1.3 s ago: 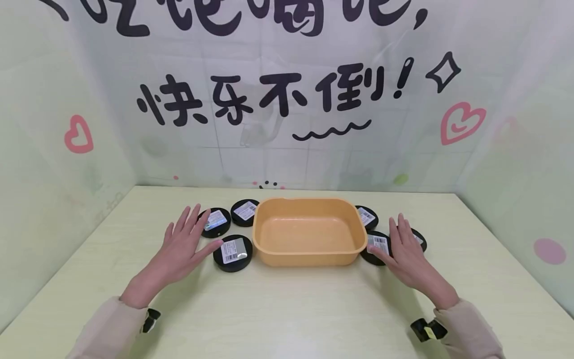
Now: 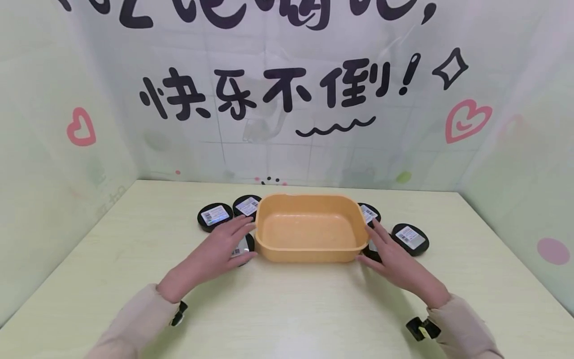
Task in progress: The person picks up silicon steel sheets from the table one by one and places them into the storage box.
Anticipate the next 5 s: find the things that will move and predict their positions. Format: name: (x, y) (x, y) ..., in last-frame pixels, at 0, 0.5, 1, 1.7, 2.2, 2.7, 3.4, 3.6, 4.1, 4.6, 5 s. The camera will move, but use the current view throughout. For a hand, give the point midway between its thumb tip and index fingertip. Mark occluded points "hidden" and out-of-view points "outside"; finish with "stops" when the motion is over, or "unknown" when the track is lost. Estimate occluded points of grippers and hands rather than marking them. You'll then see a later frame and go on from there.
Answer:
black round labeled disc: (371, 249) (371, 249) (371, 249) (371, 249) (371, 249) (371, 249) (375, 244) (374, 245) (374, 250) (378, 254) (384, 241)
left hand: (247, 240) (258, 248) (258, 244) (259, 246) (260, 233) (253, 220) stops
right hand: (353, 240) (348, 244) (346, 243) (356, 233) (363, 241) (362, 243) (361, 244) (361, 247) (361, 251) (367, 253) (373, 239)

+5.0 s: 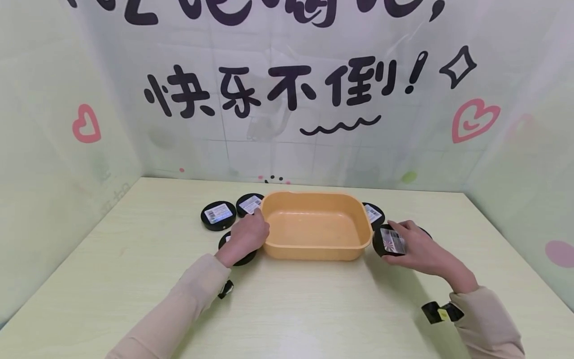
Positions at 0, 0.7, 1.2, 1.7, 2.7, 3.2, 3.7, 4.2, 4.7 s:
black round labeled disc: (390, 241) (381, 224) (353, 218) (339, 220) (333, 228) stops
right hand: (377, 239) (367, 222) (340, 215) (327, 218) (319, 228) (319, 227) (318, 221) (320, 219) (332, 216)

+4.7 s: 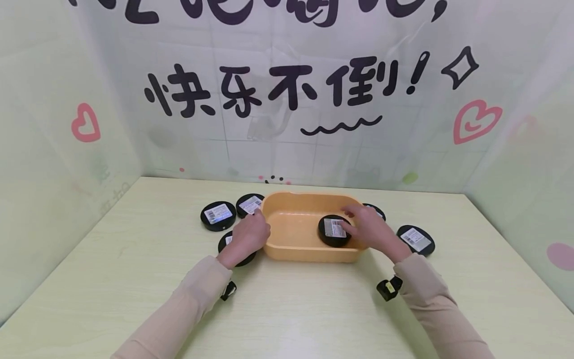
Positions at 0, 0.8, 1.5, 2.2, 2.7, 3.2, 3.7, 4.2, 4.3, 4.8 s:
black round labeled disc: (416, 240) (416, 240) (416, 240) (409, 240) (408, 241) (409, 239) (402, 228) (382, 216) (375, 215) (347, 218)
right hand: (333, 217) (372, 214) (388, 229) (398, 239) (397, 241) (399, 237) (393, 226) (373, 214) (368, 213) (338, 216)

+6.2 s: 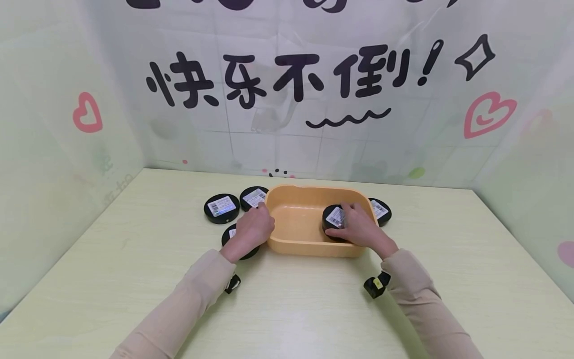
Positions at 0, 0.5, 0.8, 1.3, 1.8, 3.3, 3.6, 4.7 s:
right hand: (327, 217) (328, 217) (329, 217) (330, 218) (329, 218) (358, 197) (368, 197) (369, 205)

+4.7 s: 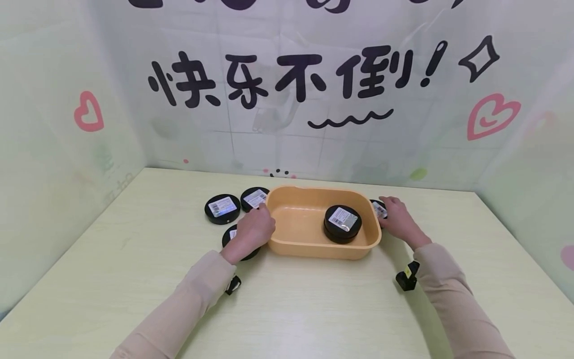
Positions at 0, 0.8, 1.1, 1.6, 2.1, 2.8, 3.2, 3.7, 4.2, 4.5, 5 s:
black round labeled disc: (379, 211) (379, 211) (380, 213) (383, 218) (385, 222) (391, 222) (395, 217) (388, 208) (370, 206) (358, 208) (347, 212)
right hand: (371, 207) (365, 208) (367, 209) (369, 216) (371, 223) (380, 221) (385, 218) (380, 208) (360, 204) (348, 206) (338, 209)

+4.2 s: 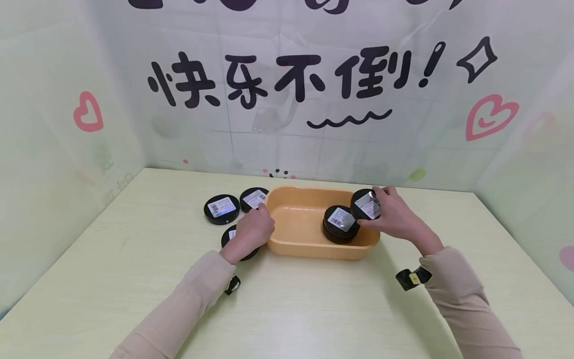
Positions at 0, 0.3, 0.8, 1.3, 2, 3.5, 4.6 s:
black round labeled disc: (368, 205) (357, 207) (346, 211) stops
right hand: (358, 204) (347, 205) (337, 209) (332, 213) (331, 213) (328, 211) (355, 208)

